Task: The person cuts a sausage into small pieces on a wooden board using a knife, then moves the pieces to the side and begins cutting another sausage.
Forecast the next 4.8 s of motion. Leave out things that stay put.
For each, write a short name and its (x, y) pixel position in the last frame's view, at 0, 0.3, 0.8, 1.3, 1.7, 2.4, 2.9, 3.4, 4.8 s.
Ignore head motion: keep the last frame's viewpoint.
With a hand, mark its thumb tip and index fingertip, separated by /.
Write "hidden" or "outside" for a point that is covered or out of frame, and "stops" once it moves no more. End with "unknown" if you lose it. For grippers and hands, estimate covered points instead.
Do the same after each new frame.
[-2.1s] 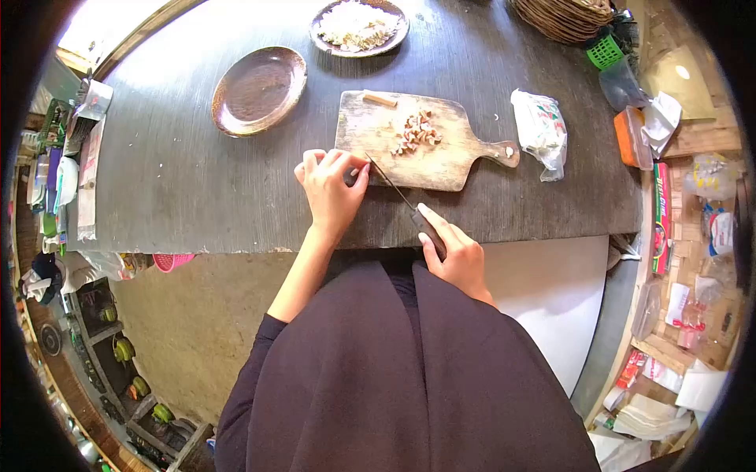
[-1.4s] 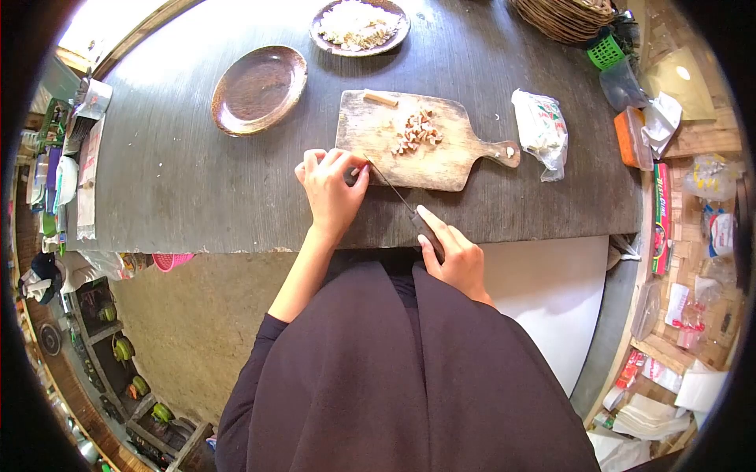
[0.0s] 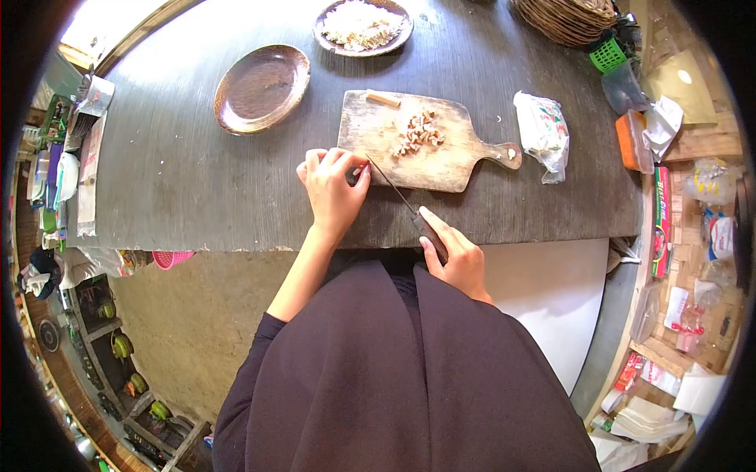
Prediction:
kitchen knife with dark handle: (412, 210) (413, 211) (410, 211) (428, 200) (429, 197) (421, 205) (419, 206) (424, 207) (413, 203)
right hand: (422, 240)/(426, 207) (425, 243)/(426, 212) (421, 242)/(421, 211) (437, 228)/(440, 197) (439, 228)/(442, 196) (432, 233)/(433, 201) (429, 234)/(430, 202) (433, 235)/(435, 204) (423, 232)/(425, 200)

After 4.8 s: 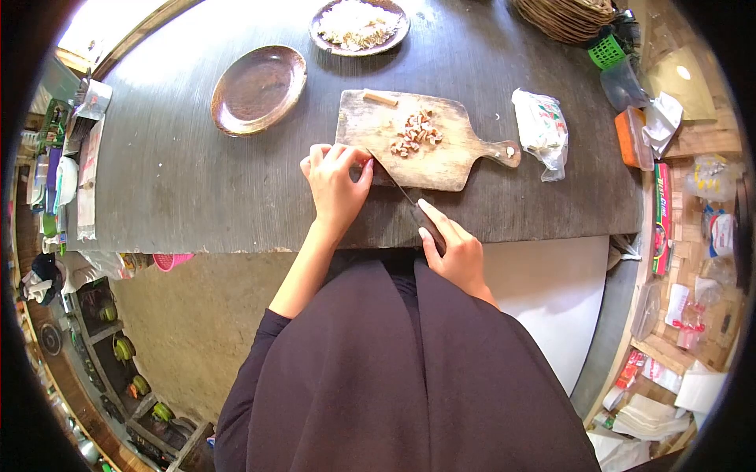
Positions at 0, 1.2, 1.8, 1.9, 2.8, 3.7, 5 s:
kitchen knife with dark handle: (411, 203) (418, 208) (418, 208) (418, 208) (415, 210) (428, 200) (411, 202)
right hand: (422, 232)/(423, 200) (429, 237)/(430, 203) (428, 237)/(430, 205) (427, 237)/(429, 205) (426, 239)/(428, 206) (437, 230)/(440, 198) (421, 231)/(423, 199)

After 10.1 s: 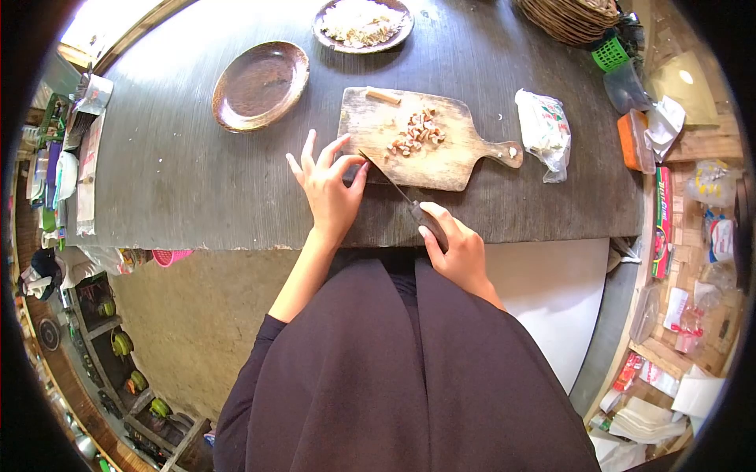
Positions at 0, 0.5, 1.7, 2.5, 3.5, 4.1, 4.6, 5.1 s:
kitchen knife with dark handle: (409, 202) (437, 194) (439, 194) (457, 191) (408, 190) (405, 187) (403, 184) (398, 185)
brown sausage piece: (383, 96) (383, 96) (386, 97) (369, 146) stops
left hand: (363, 168)/(360, 165) (374, 162)/(371, 160) (371, 107)/(379, 87) (361, 151)/(367, 144) (367, 160)/(365, 145) stops
right hand: (422, 228)/(425, 202) (448, 224)/(454, 199) (448, 223)/(454, 198) (468, 217)/(473, 197) (420, 216)/(424, 192) (418, 214)/(421, 187) (416, 210)/(416, 183) (406, 214)/(408, 188)

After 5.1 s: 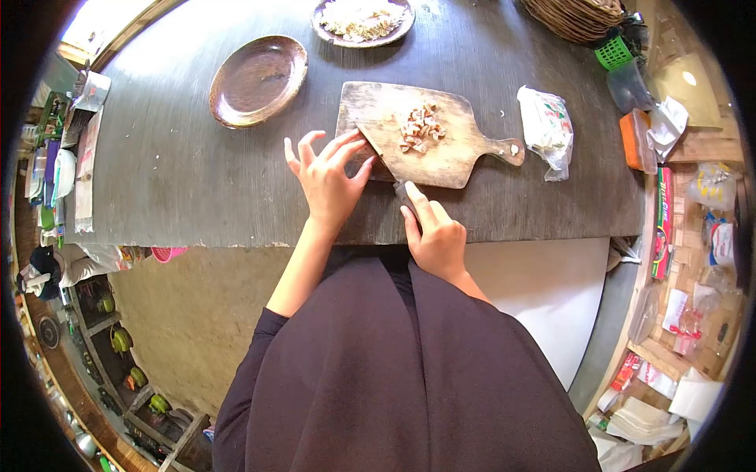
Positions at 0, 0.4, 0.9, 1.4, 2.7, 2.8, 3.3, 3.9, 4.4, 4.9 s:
kitchen knife with dark handle: (397, 182) (402, 184) (404, 186) (424, 213) (456, 178) (455, 178) (454, 178) (427, 195) (424, 196) (421, 198)
left hand: (368, 161)/(362, 145) (371, 164)/(365, 149) (372, 164)/(367, 148) (373, 165)/(368, 151) (367, 154)/(369, 147) (367, 154)/(368, 149) (365, 113)/(363, 105) (382, 151)/(380, 147) (381, 152)/(378, 146) unknown
right hand: (405, 212)/(408, 185) (415, 216)/(418, 191) (415, 219)/(419, 193) (436, 243)/(443, 217) (464, 206)/(471, 186) (464, 208)/(471, 186) (463, 206)/(471, 184) (435, 224)/(443, 198) unknown

